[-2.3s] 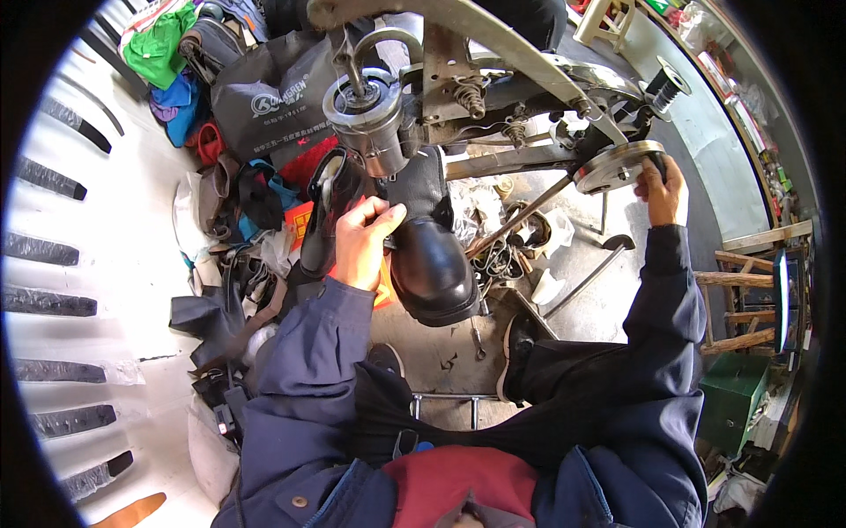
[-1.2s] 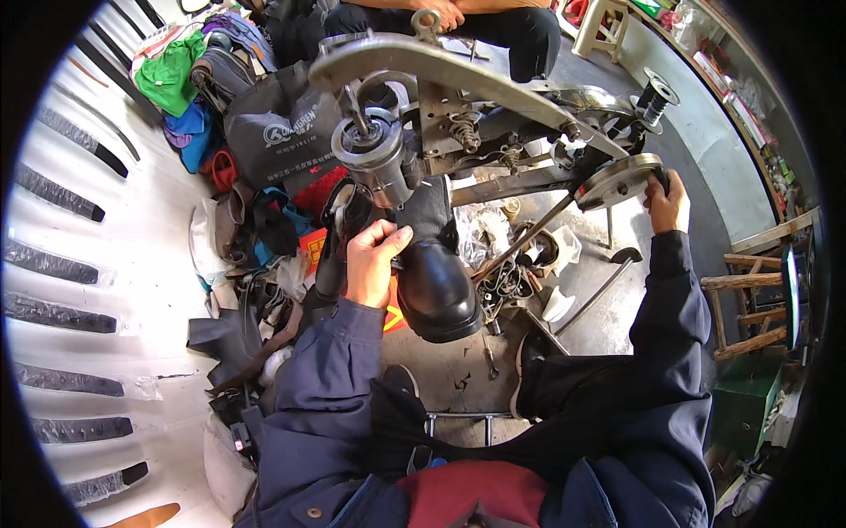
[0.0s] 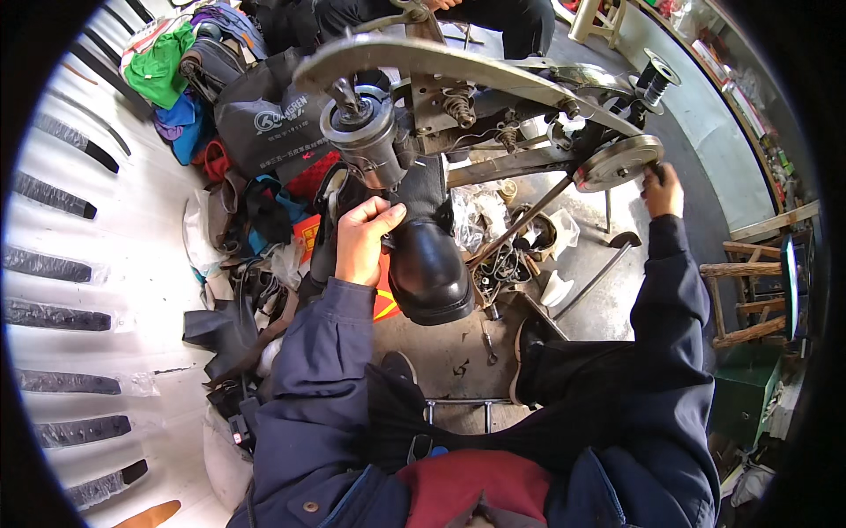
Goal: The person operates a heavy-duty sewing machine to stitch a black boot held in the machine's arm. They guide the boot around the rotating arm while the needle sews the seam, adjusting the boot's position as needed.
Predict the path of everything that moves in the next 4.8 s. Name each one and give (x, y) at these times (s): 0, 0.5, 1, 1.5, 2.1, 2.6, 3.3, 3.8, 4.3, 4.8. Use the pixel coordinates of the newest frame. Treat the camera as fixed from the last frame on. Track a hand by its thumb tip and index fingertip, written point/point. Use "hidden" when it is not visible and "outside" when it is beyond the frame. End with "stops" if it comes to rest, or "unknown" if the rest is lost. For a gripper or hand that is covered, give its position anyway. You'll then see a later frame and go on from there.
left hand: (401, 208)/(396, 216) (401, 207)/(396, 212) (397, 204)/(395, 207) (398, 201)/(397, 201) (400, 198)/(399, 195) (401, 197)/(399, 199) (394, 201)/(395, 203) (390, 205)/(380, 182) (389, 201)/(387, 204) (387, 207)/(391, 210)
right hand: (646, 167)/(647, 168) (647, 156)/(647, 157) (640, 161)/(634, 157) (602, 180)/(599, 179) (586, 193)/(586, 189) (608, 196)/(615, 182) (464, 208)/(465, 175) (442, 176)/(449, 167) (440, 177)/(446, 173) (435, 177)/(445, 171)

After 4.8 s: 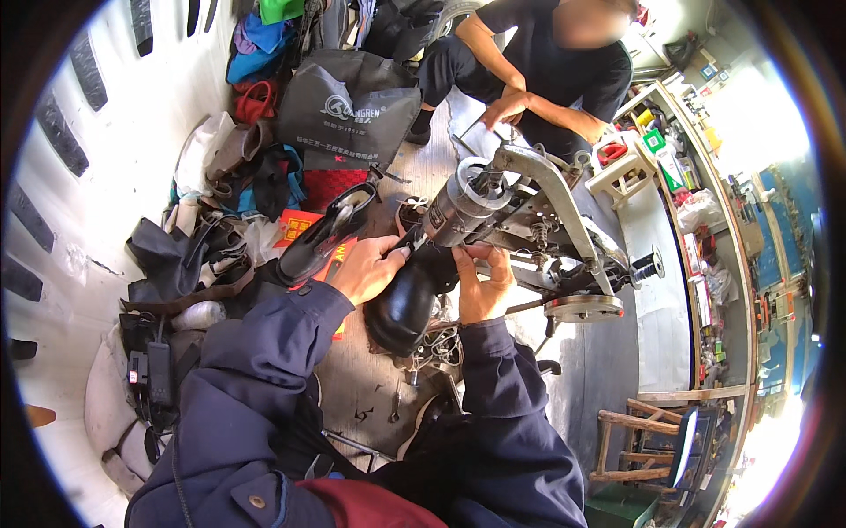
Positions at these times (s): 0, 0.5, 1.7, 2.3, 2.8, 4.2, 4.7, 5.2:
right hand: (459, 251)/(469, 251) (457, 259)/(465, 249) (540, 319)/(544, 325) (564, 312)/(564, 318) (543, 321)/(542, 324) (590, 313)/(585, 314) (545, 319)/(542, 321) (544, 323)/(543, 327)

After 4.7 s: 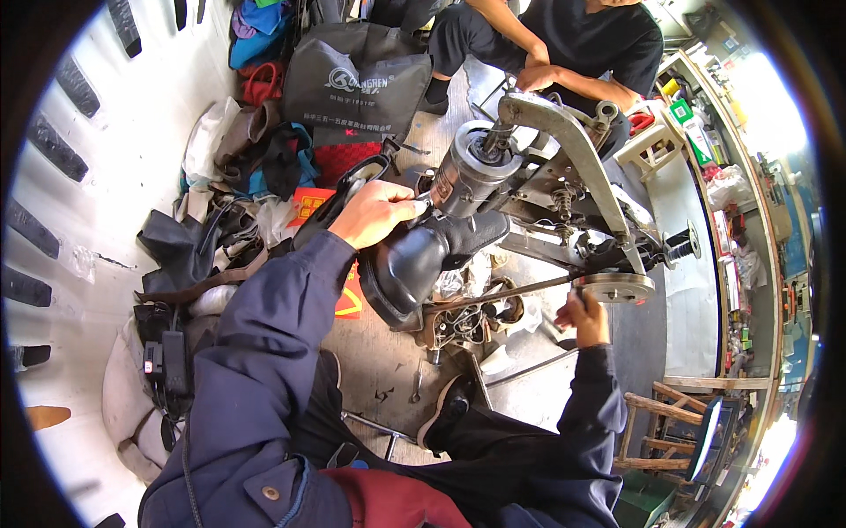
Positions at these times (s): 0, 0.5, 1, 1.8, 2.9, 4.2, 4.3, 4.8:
left hand: (417, 207)/(411, 217) (418, 207)/(414, 215) (419, 206)/(415, 215) (422, 202)/(418, 212) (431, 197)/(424, 207) (438, 196)/(438, 202) (440, 196)/(440, 201) (430, 195)/(424, 202)
right hand: (572, 297)/(568, 299) (571, 301)/(570, 305) (596, 305)/(596, 306) (570, 297)/(565, 300) (606, 301)/(604, 305) (638, 297)/(635, 302) (626, 300)/(625, 305) (576, 301)/(586, 300)

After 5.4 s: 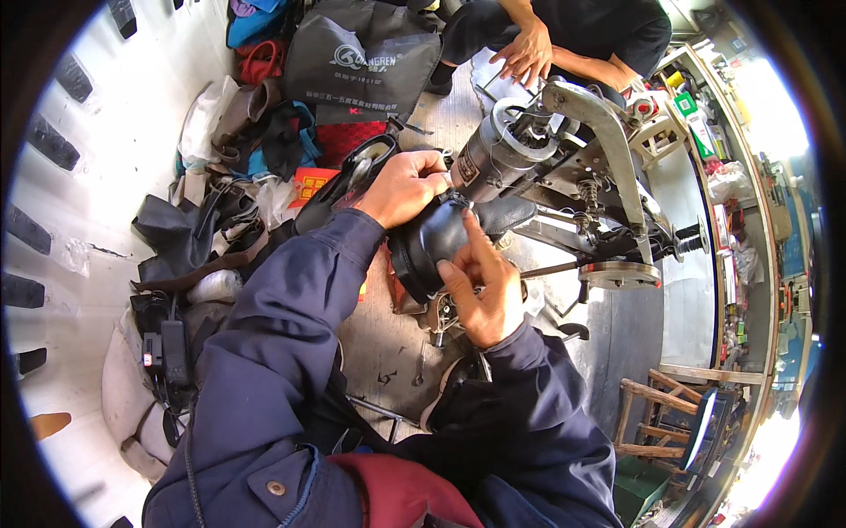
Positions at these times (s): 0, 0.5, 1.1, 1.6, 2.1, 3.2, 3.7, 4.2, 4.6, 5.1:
left hand: (447, 178)/(441, 184) (449, 178)/(443, 184) (444, 177)/(452, 170) (442, 175)/(448, 172) (439, 176)/(452, 158) (439, 183)/(441, 189) (437, 178)/(436, 186) (436, 175)/(434, 184) (433, 175)/(431, 184) (428, 176)/(432, 177)
right hand: (448, 267)/(475, 211) (575, 289)/(576, 294) (626, 281)/(627, 283) (576, 289)/(580, 286) (506, 256)/(548, 223) (491, 196)/(511, 213) (532, 238)/(546, 232) (567, 281)/(571, 289) (641, 280)/(638, 288) (573, 285)/(573, 289)

